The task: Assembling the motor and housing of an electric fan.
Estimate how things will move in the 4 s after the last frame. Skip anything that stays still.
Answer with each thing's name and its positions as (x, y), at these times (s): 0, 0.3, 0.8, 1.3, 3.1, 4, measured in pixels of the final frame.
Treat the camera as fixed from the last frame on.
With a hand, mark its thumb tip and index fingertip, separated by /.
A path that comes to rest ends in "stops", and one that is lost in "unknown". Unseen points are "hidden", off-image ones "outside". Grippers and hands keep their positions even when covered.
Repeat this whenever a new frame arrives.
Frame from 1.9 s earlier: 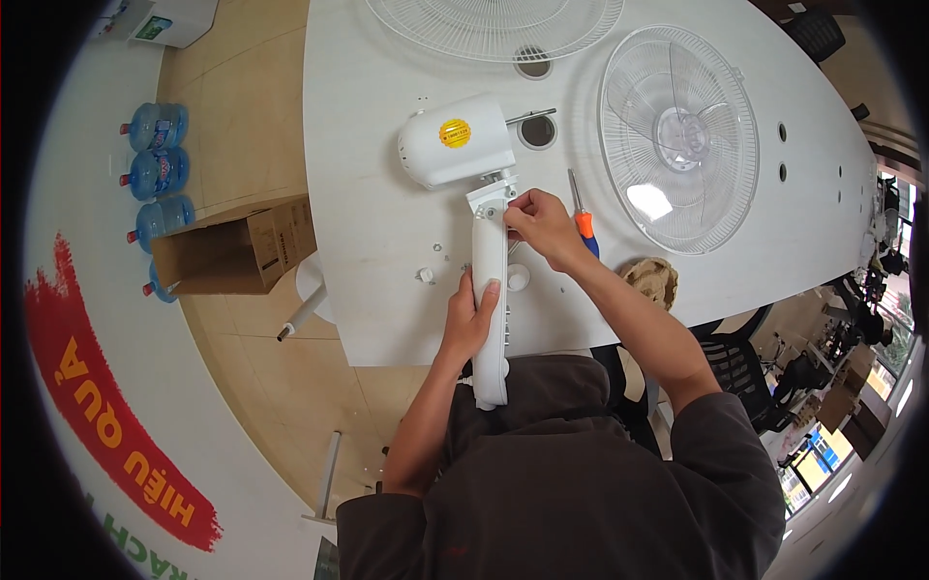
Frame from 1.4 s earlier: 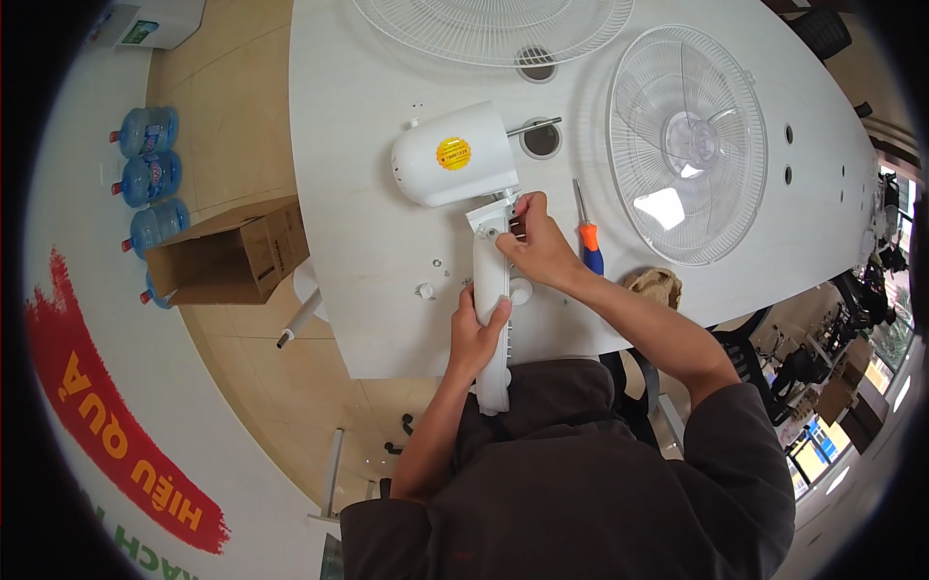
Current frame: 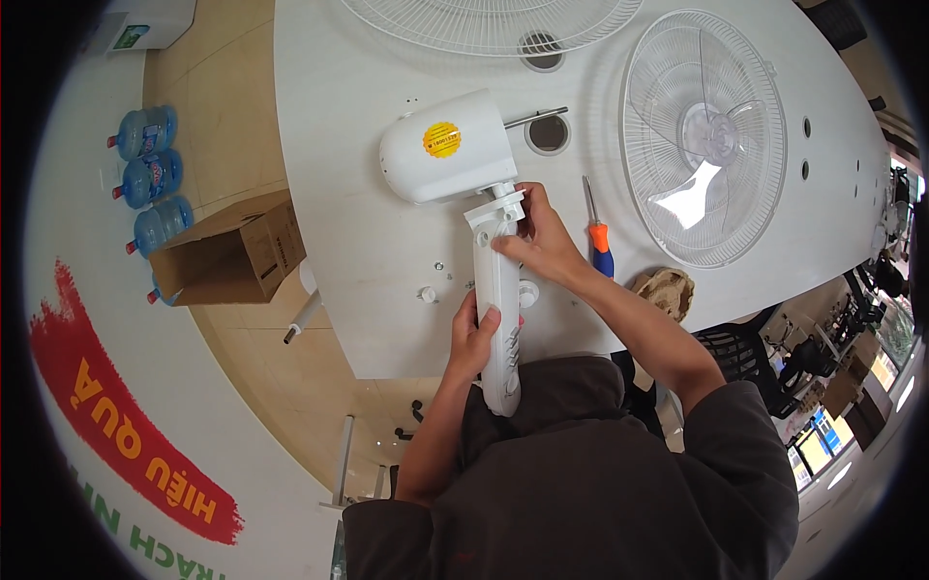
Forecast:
white fan motor with control column: (492, 255) (497, 261) (504, 263) (505, 259) (510, 257) (521, 341)
left hand: (494, 306)/(496, 289) (497, 308)/(499, 291) (500, 309)/(506, 291) (499, 286)/(514, 270) (528, 282)/(502, 271) (562, 382)/(473, 328)
right hand: (493, 242)/(510, 195) (487, 240)/(511, 198) (489, 241)/(511, 203) (496, 241)/(510, 205) (486, 144)/(512, 136) (699, 55)/(545, 19)

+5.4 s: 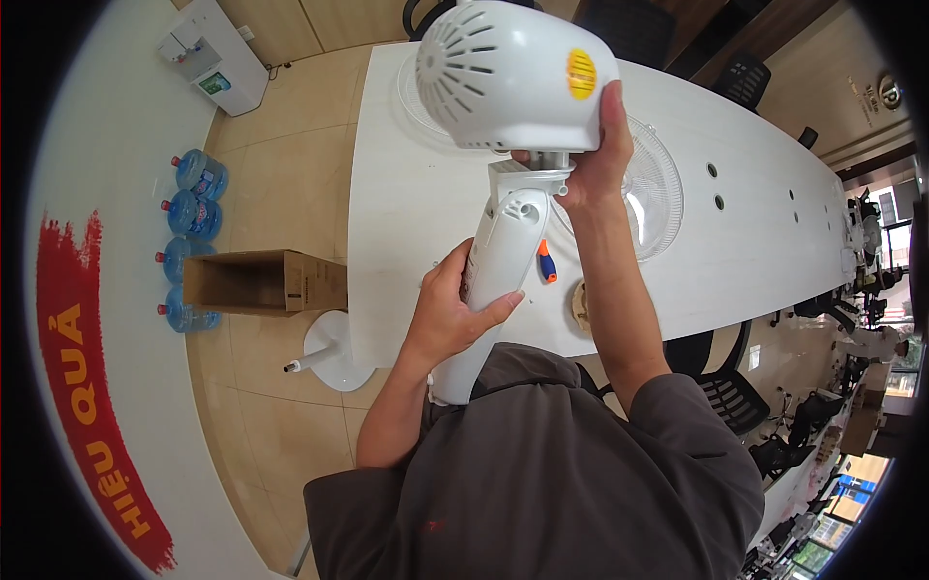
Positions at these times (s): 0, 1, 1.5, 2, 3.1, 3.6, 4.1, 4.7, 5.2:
white fan motor with control column: (514, 232) (482, 229) (471, 247) (478, 255) (473, 246) (484, 253) stops
left hand: (516, 297)/(490, 245) (456, 298)/(475, 256) (460, 291)/(483, 269) (468, 276)/(490, 272) (453, 264)/(488, 266) (472, 274)/(492, 277) (487, 283)/(483, 272) (485, 296)/(473, 273) (486, 285)/(480, 272)
right hand: (625, 84)/(547, 63) (518, 75)/(497, 90) (461, 126)/(493, 146) (468, 159)/(508, 177) (456, 163)/(505, 177) (481, 160)/(489, 179) (494, 170)/(491, 181) (493, 184)/(493, 186) (491, 187)/(502, 186)

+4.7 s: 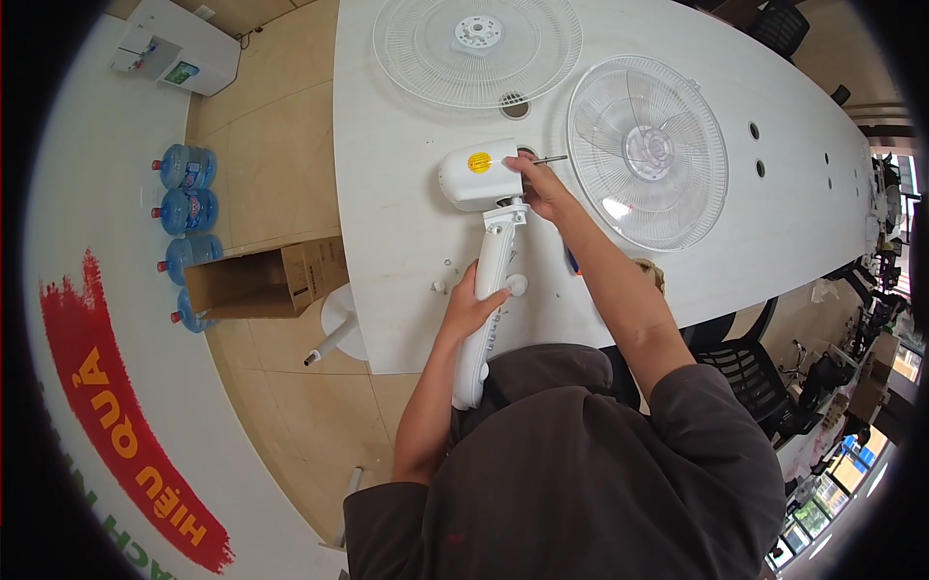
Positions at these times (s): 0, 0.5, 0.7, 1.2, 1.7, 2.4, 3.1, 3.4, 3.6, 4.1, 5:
white fan motor with control column: (496, 249) (498, 248) (500, 240) (495, 234) (500, 230) (505, 229) (506, 231) (506, 230) (505, 222) (503, 233) (502, 250)
left hand: (505, 293)/(491, 262) (507, 286)/(498, 263) (509, 278)/(500, 258) (511, 265)/(498, 252) (502, 253)/(500, 247) (509, 248)/(509, 247) (512, 249)/(509, 247) (510, 248)/(507, 249) (509, 236)/(514, 244) (511, 224)/(517, 240) (532, 331)/(521, 290)
right hand: (507, 159)/(508, 155) (505, 163)/(518, 153) (509, 162)/(518, 160) (523, 206)/(531, 201) (489, 315)/(511, 278) (511, 312)/(513, 271) (507, 316)/(521, 277) (514, 316)/(521, 275) (515, 346)/(525, 305) (527, 389)/(521, 357) (531, 387)/(528, 368)

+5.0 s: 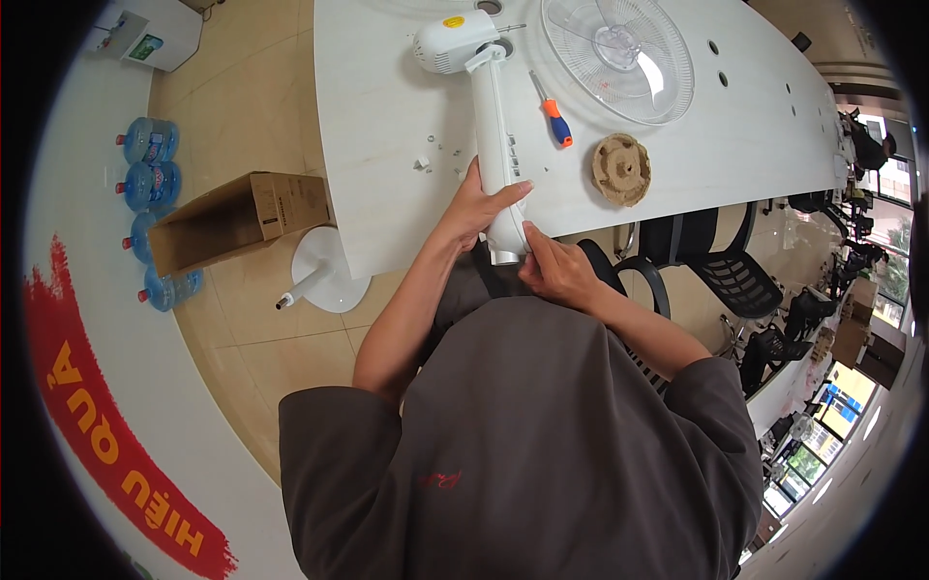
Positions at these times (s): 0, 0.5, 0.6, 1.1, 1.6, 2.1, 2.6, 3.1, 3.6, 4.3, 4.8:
left hand: (529, 184)/(509, 157) (534, 181)/(512, 153) (535, 189)/(509, 152) (527, 220)/(500, 154) (541, 230)/(529, 187) (543, 247)/(531, 207) (519, 261)/(488, 185) (513, 240)/(481, 185) (513, 241)/(479, 188) (512, 240)/(480, 188) (500, 236)/(478, 188)
right hand: (533, 258)/(530, 225) (550, 253)/(547, 221) (552, 252)/(550, 220) (550, 253)/(545, 220) (553, 251)/(548, 220) (556, 249)/(554, 215) (551, 247)/(547, 213) (541, 245)/(539, 198) (539, 249)/(538, 200) (537, 246)/(529, 206) (588, 200)/(590, 172)

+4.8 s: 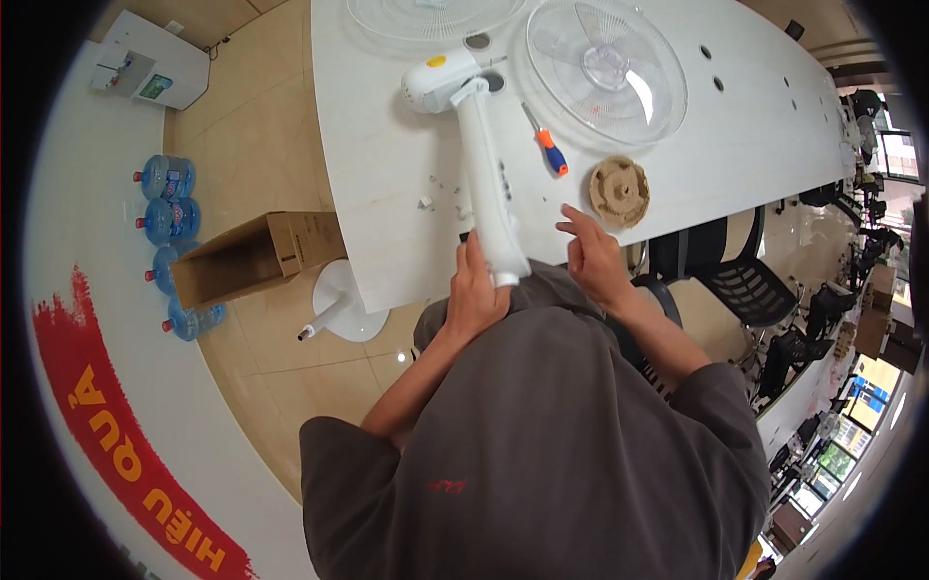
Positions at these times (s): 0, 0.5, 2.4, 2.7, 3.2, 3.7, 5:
left hand: (499, 268)/(475, 224) (496, 272)/(472, 229) (484, 260)/(466, 220) (485, 248)/(468, 213) (487, 243)/(468, 211) (487, 245)/(469, 210) (476, 256)/(461, 223)
right hand: (581, 227)/(580, 201) (518, 254)/(515, 218) (510, 263)/(508, 226) (509, 250)/(511, 222) (507, 240)/(511, 222) (512, 241)/(515, 226) (487, 216)/(483, 227)

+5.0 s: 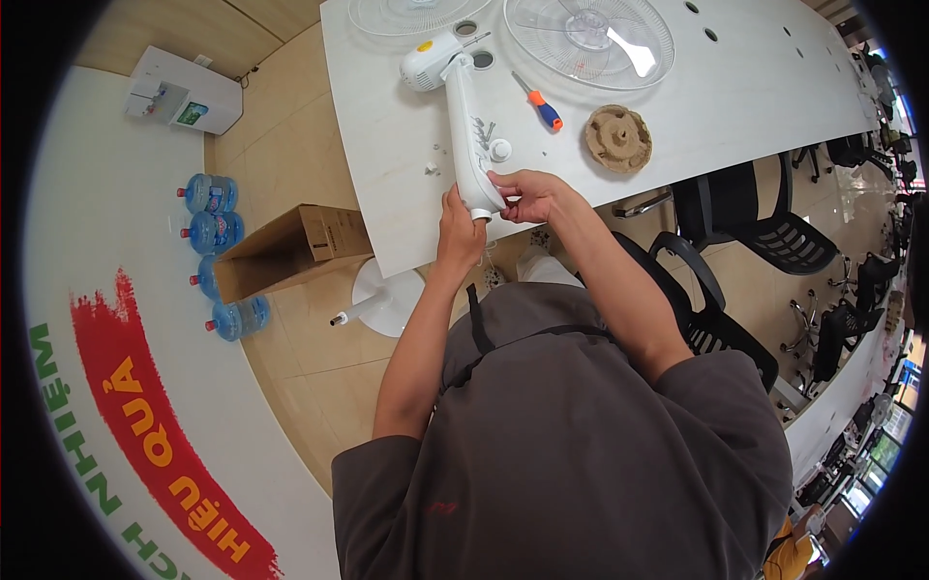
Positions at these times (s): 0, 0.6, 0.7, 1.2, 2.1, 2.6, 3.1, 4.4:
left hand: (478, 208)/(461, 180) (484, 224)/(465, 194) (484, 224)/(465, 195) (488, 225)/(470, 197) (482, 224)/(468, 199) (481, 222)/(467, 196) (483, 227)/(464, 198) (495, 195)/(466, 159)
right hand: (485, 171)/(486, 185) (491, 179)/(491, 203) (492, 181)/(492, 204) (496, 177)/(494, 205) (498, 183)/(489, 205) (503, 179)/(491, 200) (502, 183)/(492, 203) (510, 195)/(504, 215)

